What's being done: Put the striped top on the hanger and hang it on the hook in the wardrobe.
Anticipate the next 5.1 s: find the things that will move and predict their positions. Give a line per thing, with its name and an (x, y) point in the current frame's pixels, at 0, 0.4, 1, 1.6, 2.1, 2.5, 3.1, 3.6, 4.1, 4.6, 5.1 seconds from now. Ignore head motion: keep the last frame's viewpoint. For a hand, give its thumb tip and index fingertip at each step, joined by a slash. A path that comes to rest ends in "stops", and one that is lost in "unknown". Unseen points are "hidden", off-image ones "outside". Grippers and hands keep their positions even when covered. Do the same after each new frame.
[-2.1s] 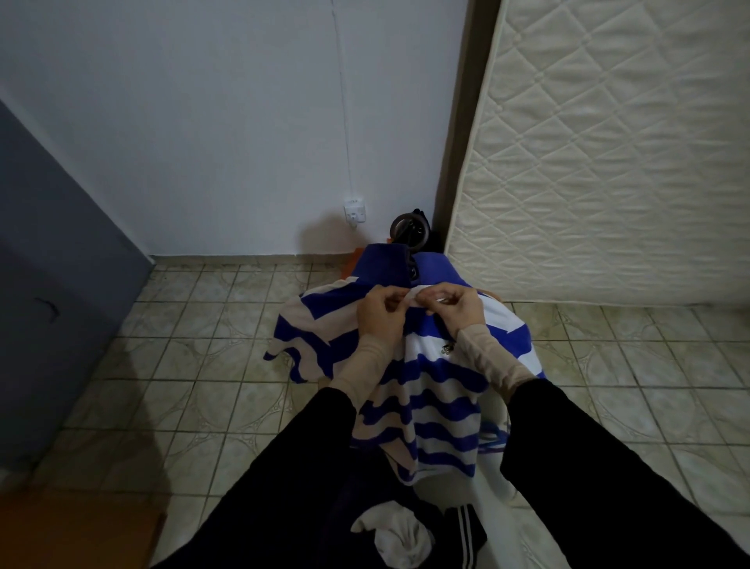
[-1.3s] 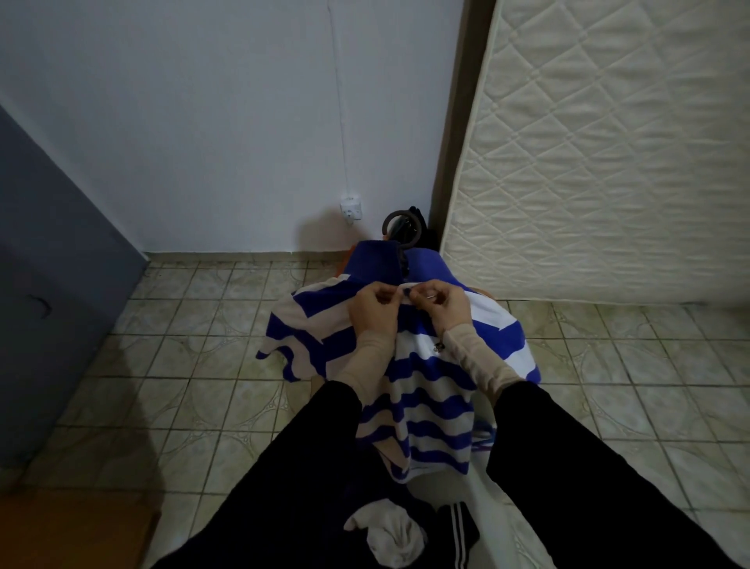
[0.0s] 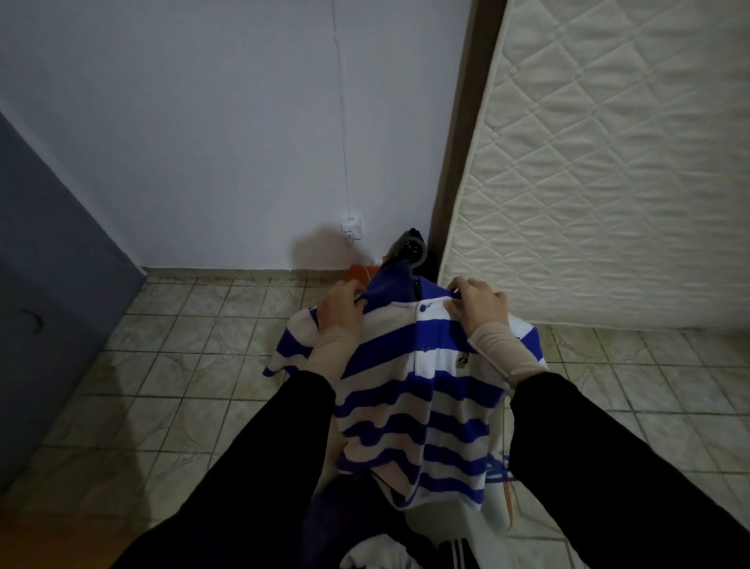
blue and white striped polo shirt: (412, 385) (408, 383) (408, 391) (401, 388) (401, 388) (399, 387) (397, 388) (403, 387) (405, 386) (407, 385) (416, 389)
brown plastic hanger: (415, 279) (415, 265) (407, 278) (406, 249) (405, 253) (399, 262) (389, 275) (397, 278) (397, 282) (402, 277) (407, 257)
left hand: (359, 298)/(363, 291) (355, 300)/(361, 291) (371, 297)/(365, 301) (361, 310)/(358, 310) (359, 310)/(356, 310) (344, 319)/(341, 318) (352, 313)/(342, 300) (363, 295)/(373, 289) (367, 290)/(369, 289) (372, 293)/(385, 286) (407, 292)/(429, 272)
right hand: (452, 297)/(453, 288) (407, 288)/(413, 280) (388, 312)/(380, 307) (371, 270)/(369, 277) (373, 284)/(364, 281) (377, 278)/(365, 279) (374, 281)/(378, 274) (370, 317)/(386, 307) (386, 318)/(397, 313) (411, 306)/(437, 287) (442, 314)/(442, 310)

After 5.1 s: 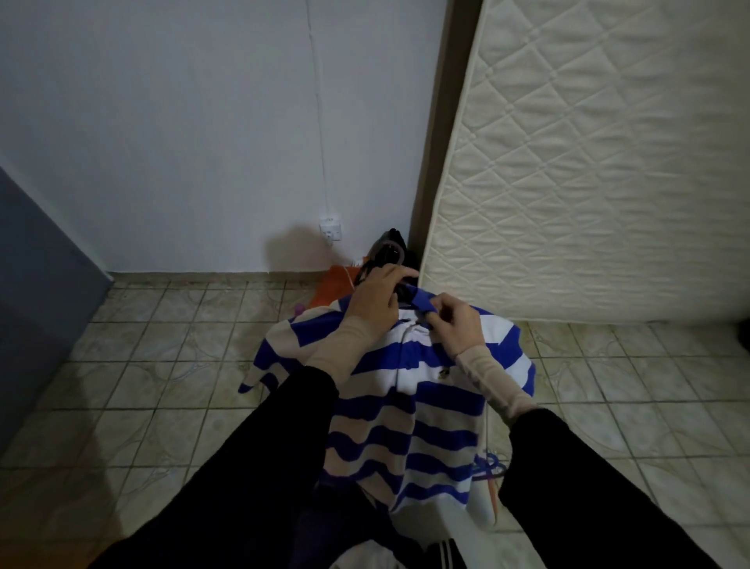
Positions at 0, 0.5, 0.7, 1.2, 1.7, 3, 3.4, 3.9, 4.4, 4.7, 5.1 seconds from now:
blue and white striped polo shirt: (401, 393) (408, 394) (407, 396) (416, 399) (409, 402) (400, 395) stops
brown plastic hanger: (389, 258) (387, 257) (389, 257) (399, 253) (399, 262) (397, 292) stops
left hand: (390, 294)/(412, 273) (425, 287)/(431, 289) (437, 283)/(437, 288) (437, 285)/(441, 281) (427, 304)/(434, 295) (356, 291)/(360, 285) (333, 286)/(338, 284) (355, 288)/(355, 278) (374, 293)/(376, 292) (371, 291)/(378, 285) (339, 282)/(356, 272)
right hand: (425, 315)/(425, 311) (436, 320)/(440, 316) (441, 311)/(448, 314) (454, 326)/(475, 313) (430, 314)/(464, 316) (437, 294)/(431, 288) (447, 292)/(444, 288) (430, 293)/(432, 283) (413, 293)/(411, 287) (418, 290)/(418, 286) (447, 291)/(436, 283)

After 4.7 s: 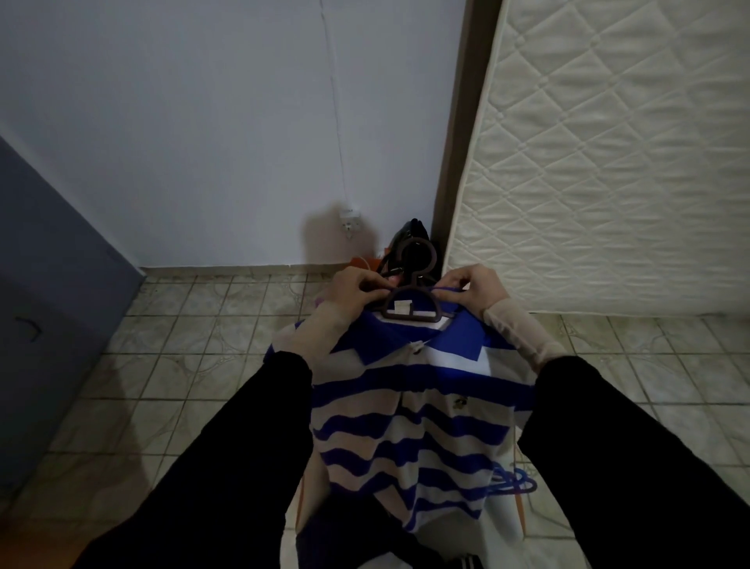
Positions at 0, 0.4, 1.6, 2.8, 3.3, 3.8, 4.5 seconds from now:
blue and white striped polo shirt: (410, 405) (412, 407) (411, 409) (419, 343) (436, 337) (311, 400) outside
brown plastic hanger: (412, 299) (412, 300) (415, 297) (433, 98) outside (4, 137) hidden
left hand: (385, 296)/(393, 288) (350, 287)/(369, 276) (390, 300)/(392, 289) (377, 105)/(387, 93) (393, 9)/outside outside unknown
right hand: (436, 294)/(437, 289) (469, 296)/(456, 287) (428, 303)/(433, 295) (474, 89)/(475, 82) outside (104, 107)/(103, 80) unknown

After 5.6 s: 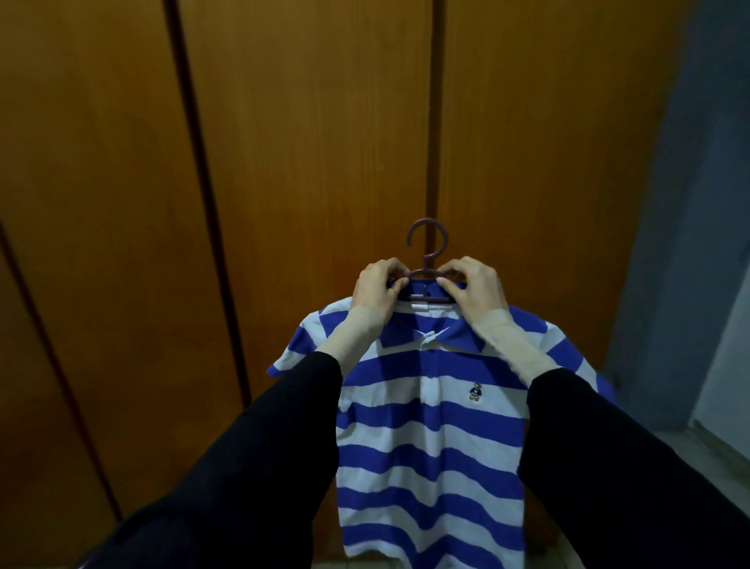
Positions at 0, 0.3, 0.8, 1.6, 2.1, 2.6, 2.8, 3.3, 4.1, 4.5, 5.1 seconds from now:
blue and white striped polo shirt: (429, 422) (381, 354) (333, 242) (306, 114) (311, 132) (315, 146) (315, 146) (315, 146) (326, 141) (306, 144) (312, 150)
brown plastic hanger: (427, 279) (374, 232) (320, 137) outside (297, 15) stops
left hand: (402, 275)/(409, 274) (353, 229)/(358, 227) (301, 133)/(305, 133) outside (266, 8)/(270, 7) (274, 43)/(259, 16) (293, 86)/(273, 53) (280, 77)/(261, 44) (323, 44)/(327, 39) (254, 28)/(264, 20) (261, 62)/(256, 26)
right hand: (440, 278)/(439, 272) (385, 229)/(383, 225) (330, 134)/(328, 132) outside (323, 6)/(324, 2) (321, 48)/(329, 15) (324, 90)/(332, 62) (334, 76)/(342, 42) (336, 22)/(340, 15) (281, 53)/(290, 52) (305, 82)/(305, 61)

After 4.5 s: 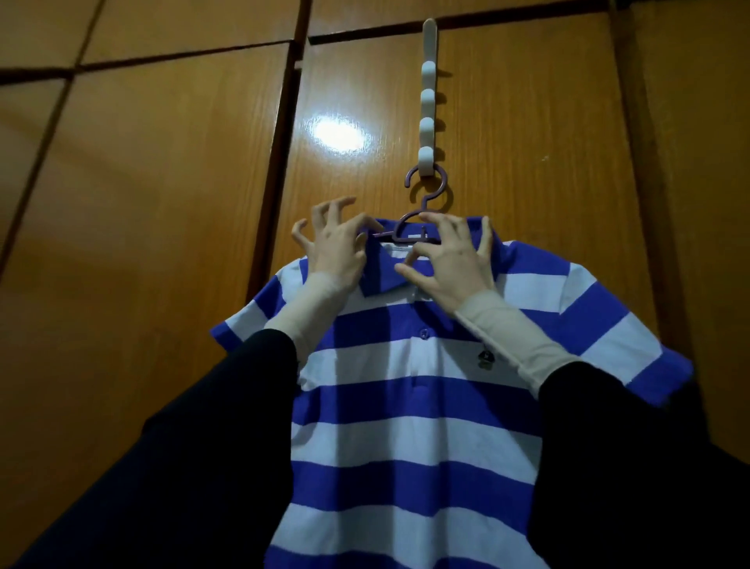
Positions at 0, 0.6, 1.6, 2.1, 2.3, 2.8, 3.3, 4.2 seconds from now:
blue and white striped polo shirt: (416, 399) (427, 410) (434, 463) (422, 461) (421, 455) (426, 445) (415, 440) (424, 447)
left hand: (363, 234)/(380, 226) (363, 274)/(367, 232) (288, 425)/(263, 388) (292, 462)/(280, 419) (308, 537)/(289, 489) outside outside outside
right hand: (397, 264)/(408, 263) (429, 303)/(430, 274) (574, 451)/(568, 419) (554, 520)/(552, 488) outside outside outside outside

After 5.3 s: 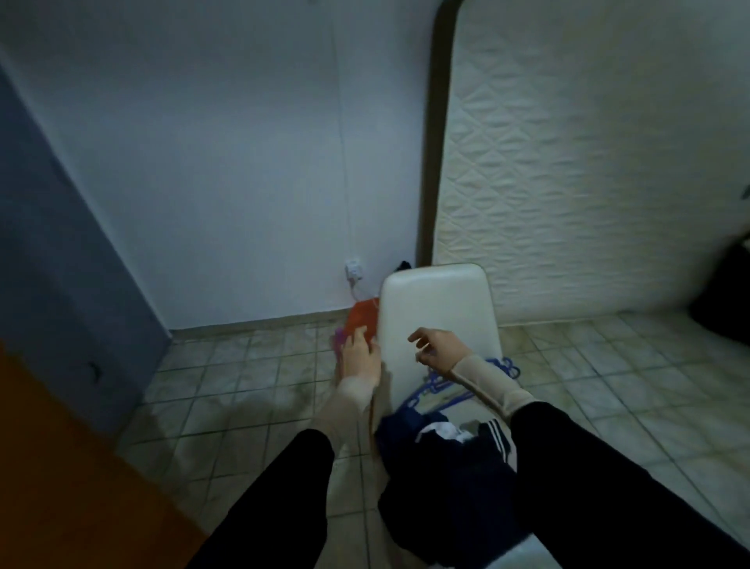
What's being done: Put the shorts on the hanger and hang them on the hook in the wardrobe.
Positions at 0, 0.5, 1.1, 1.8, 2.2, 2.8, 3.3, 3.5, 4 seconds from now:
navy blue shorts: (398, 429) (398, 429) (398, 429) (420, 415) (425, 411) (429, 380) (426, 284) (429, 242) (427, 192)
left hand: (372, 341)/(365, 329) (424, 331)/(415, 323) (450, 368)/(437, 361) (410, 422)/(396, 408) (411, 410)/(405, 405) (411, 356)/(409, 353) (403, 245)/(399, 243) (404, 195)/(399, 189) (408, 124)/(399, 118)
right hand: (418, 355)/(412, 341) (471, 327)/(466, 320) (486, 354)/(477, 347) (438, 424)/(438, 413) (438, 413)/(432, 405) (420, 359)/(415, 353) (413, 249)/(409, 246) (417, 200)/(415, 198) (435, 168)/(428, 137)

